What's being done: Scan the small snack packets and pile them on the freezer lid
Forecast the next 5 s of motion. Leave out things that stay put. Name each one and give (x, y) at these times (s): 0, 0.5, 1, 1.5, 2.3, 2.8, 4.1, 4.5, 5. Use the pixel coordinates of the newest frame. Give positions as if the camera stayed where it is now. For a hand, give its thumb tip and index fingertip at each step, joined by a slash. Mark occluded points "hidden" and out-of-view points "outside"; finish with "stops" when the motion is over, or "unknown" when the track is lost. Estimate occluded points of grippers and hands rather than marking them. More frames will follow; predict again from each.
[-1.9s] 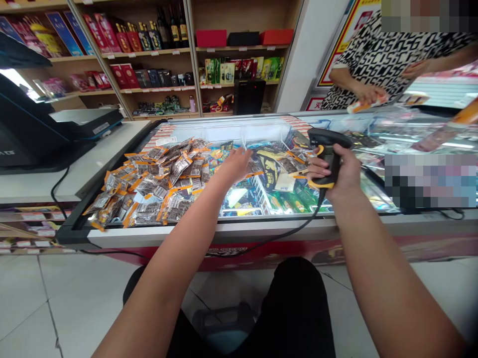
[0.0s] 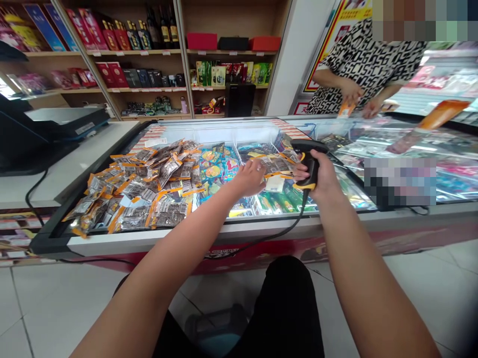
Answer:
black and yellow barcode scanner: (309, 161) (308, 160) (308, 161) (306, 161) (297, 166) (288, 174) (311, 158) (288, 173) (288, 171)
orange-edged snack packet: hidden hidden (200, 164) (194, 160) (230, 144) (235, 152) (274, 164) hidden hidden
orange-edged snack packet: hidden hidden hidden hidden hidden hidden (213, 175) (233, 154) (235, 156)
left hand: (265, 183)/(267, 170) (222, 164)/(208, 154) (243, 173)/(239, 164) (221, 168)/(215, 160) (226, 140)/(221, 149) (234, 144)/(225, 154) (214, 170)/(210, 161) (228, 145)/(229, 144) (233, 147)/(232, 142)
right hand: (303, 150)/(303, 156) (303, 153)/(302, 155) (302, 154)/(300, 156) (301, 153)/(299, 158) (290, 158)/(286, 165) (282, 168)/(278, 176) (304, 151)/(301, 156) (284, 167)/(283, 177) (284, 166)/(281, 175)

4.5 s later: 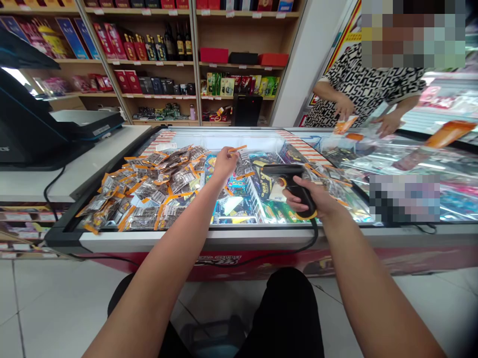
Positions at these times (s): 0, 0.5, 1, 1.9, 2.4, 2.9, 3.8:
black and yellow barcode scanner: (294, 184) (295, 182) (309, 173) (304, 177) (293, 185) (298, 182) (304, 175)
orange-edged snack packet: (241, 162) (242, 164) (258, 169) (266, 166) hidden hidden hidden
orange-edged snack packet: hidden hidden hidden (232, 173) (242, 163) (250, 165) (265, 168)
left hand: (236, 153)/(237, 152) (241, 155)/(240, 150) (253, 186)/(259, 179) (234, 173)/(233, 171) (241, 158)/(241, 156) unknown
right hand: (291, 177)/(289, 187) (292, 176)/(287, 185) (304, 163)/(298, 170) (297, 169)/(296, 175) (287, 180)/(284, 188) (296, 177)/(287, 182) (298, 166)/(295, 174)

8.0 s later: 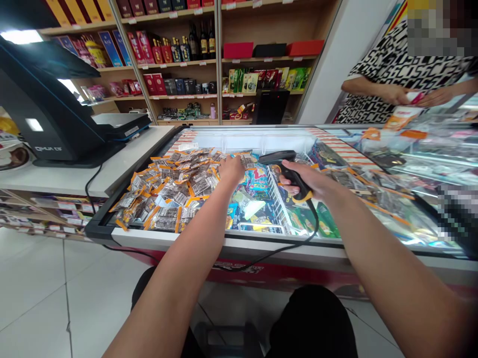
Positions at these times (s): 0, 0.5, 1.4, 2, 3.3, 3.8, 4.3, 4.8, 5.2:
black and yellow barcode scanner: (288, 171) (317, 152) (306, 159) (292, 173) (313, 157) (306, 158) (291, 169) (295, 168) (322, 150)
orange-edged snack packet: (247, 162) (285, 169) (288, 172) hidden hidden hidden hidden hidden hidden
orange-edged snack packet: hidden hidden (242, 161) (255, 168) (288, 173) hidden hidden hidden hidden
orange-edged snack packet: (193, 212) (193, 212) (193, 212) (193, 212) (203, 219) (246, 177) (248, 164) (251, 163) (261, 173)
left hand: (244, 167)/(242, 161) (282, 182)/(282, 171) (253, 165)/(251, 165) (246, 169)/(254, 165) (208, 213)/(218, 203) (234, 176)/(232, 183) (245, 163)/(243, 169) (248, 168)/(246, 167) (263, 187)/(262, 175)
right hand: (278, 160)/(283, 171) (308, 140)/(305, 149) (296, 149)/(296, 157) (279, 163)/(284, 173) (308, 147)/(303, 155) (302, 149)/(296, 159) (284, 160)/(286, 172) (288, 157)/(284, 170) (321, 134)/(312, 146)

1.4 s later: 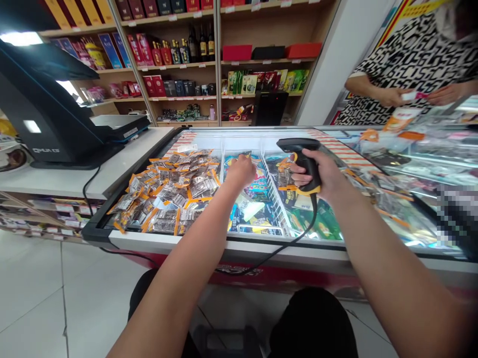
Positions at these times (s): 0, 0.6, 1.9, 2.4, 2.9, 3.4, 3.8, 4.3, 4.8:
black and yellow barcode scanner: (305, 160) (291, 175) (311, 159) (304, 160) (290, 171) (293, 169) (321, 152) (318, 153) (308, 157)
orange-edged snack packet: (240, 162) (253, 169) (287, 175) hidden hidden hidden hidden hidden hidden
orange-edged snack packet: (193, 215) (193, 215) (201, 221) (244, 179) (247, 166) (249, 165) (259, 174) (276, 176) (276, 176)
orange-edged snack packet: hidden hidden hidden hidden (203, 184) (203, 184) (203, 184) (203, 184) (229, 162)
left hand: (252, 166)/(250, 166) (245, 171)/(253, 166) (206, 215)/(217, 205) (233, 178)/(231, 184) (244, 164)/(241, 170) (246, 169)/(245, 168) (262, 189)/(261, 177) (246, 182)/(246, 171) (226, 162)/(224, 160)
right hand: (294, 151)/(294, 158) (278, 165)/(283, 175) (306, 148)/(301, 156) (301, 150)/(294, 160) (282, 161)/(284, 173) (286, 158)/(283, 171) (319, 135)/(310, 147) (313, 138)/(306, 149) (302, 144)/(296, 156)

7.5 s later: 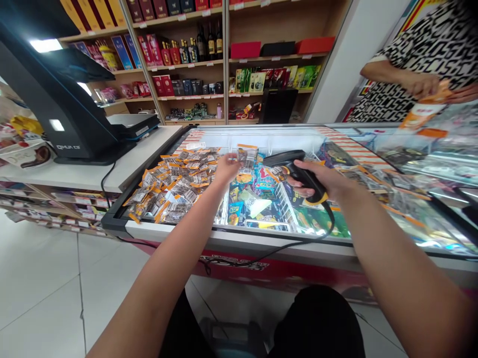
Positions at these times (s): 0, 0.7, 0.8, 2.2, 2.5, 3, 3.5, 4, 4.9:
black and yellow barcode scanner: (297, 170) (301, 164) (303, 164) (339, 144) (400, 130) (386, 136) (364, 137) (333, 150) (301, 167)
orange-edged snack packet: hidden (250, 175) (251, 176) (300, 184) (301, 184) hidden hidden hidden hidden
orange-edged snack packet: hidden hidden hidden hidden hidden hidden (226, 158) (256, 166) (251, 158)
right hand: (288, 163)/(294, 172) (296, 156)/(291, 167) (299, 154)/(293, 165) (349, 133)/(330, 137) (364, 156)/(353, 137) (354, 159)/(354, 129) (392, 137)/(365, 130) (337, 139)/(321, 148) (295, 158)/(293, 170)

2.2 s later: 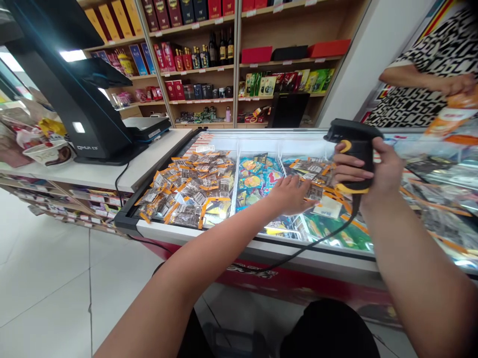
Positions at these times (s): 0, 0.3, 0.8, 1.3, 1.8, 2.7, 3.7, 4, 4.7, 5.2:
black and yellow barcode scanner: (356, 151) (427, 137) (410, 143) (384, 144) (350, 157) (314, 174) (334, 162) (333, 164) (328, 165) (327, 165)
orange-edged snack packet: hidden hidden hidden (235, 162) (266, 170) (261, 162) (303, 178) (303, 178) hidden hidden
orange-edged snack packet: hidden hidden hidden hidden hidden hidden (227, 170) (263, 167) (270, 158) (269, 160)
left hand: (318, 201)/(308, 179) (318, 201)/(315, 183) (262, 162)/(256, 151) (242, 166)/(248, 163) (268, 174)/(262, 171) (263, 167)/(258, 162) (251, 173)/(238, 166) (266, 171)/(266, 168) (266, 171)/(260, 166) (269, 173)/(263, 165)
right hand: (369, 139)/(346, 143) (384, 164)/(372, 143) (373, 167)/(373, 135) (418, 145)/(386, 136) (355, 146)/(336, 155) (309, 164)/(305, 177) (332, 147)/(322, 160) (331, 148)/(321, 160) (323, 153)/(315, 165) (324, 153)/(315, 166)

